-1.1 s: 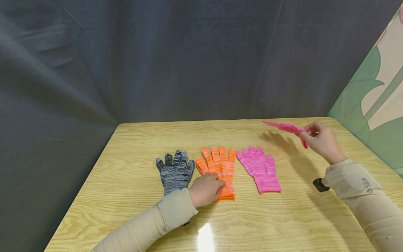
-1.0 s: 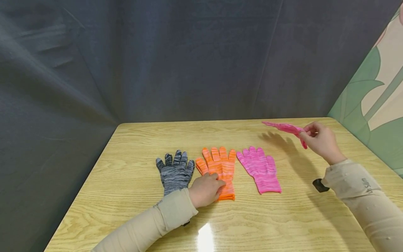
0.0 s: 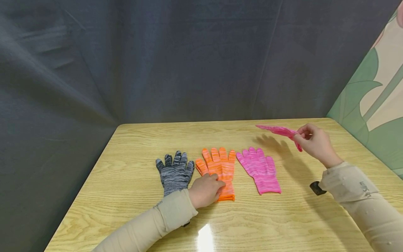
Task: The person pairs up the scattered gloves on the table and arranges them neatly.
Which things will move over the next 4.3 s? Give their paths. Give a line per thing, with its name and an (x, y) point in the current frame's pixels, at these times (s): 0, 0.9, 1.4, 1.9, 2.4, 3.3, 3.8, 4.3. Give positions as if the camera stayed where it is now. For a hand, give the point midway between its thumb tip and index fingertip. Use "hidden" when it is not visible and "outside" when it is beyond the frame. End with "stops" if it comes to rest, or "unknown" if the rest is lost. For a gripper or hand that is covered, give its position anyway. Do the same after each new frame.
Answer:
pink knit glove: (281, 131) (275, 135) (273, 136) (272, 138) (268, 140) (266, 147) (264, 149) (262, 155)
right hand: (302, 136) (295, 139) (293, 140) (291, 142) (290, 145) (286, 151) (285, 154) (281, 161)

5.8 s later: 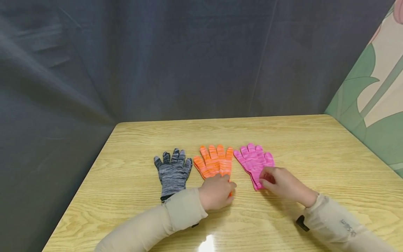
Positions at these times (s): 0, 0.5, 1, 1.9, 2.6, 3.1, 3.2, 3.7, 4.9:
left hand: (238, 195) (263, 201) (266, 197) (263, 202) stops
right hand: (266, 182) (268, 187) (266, 186) (277, 158) (273, 157) (275, 156) (275, 155) (265, 148) (265, 148)

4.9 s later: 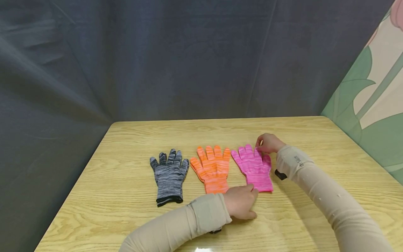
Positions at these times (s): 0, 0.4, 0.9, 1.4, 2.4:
right hand: (262, 149) (259, 146) (254, 146) (254, 147) unknown

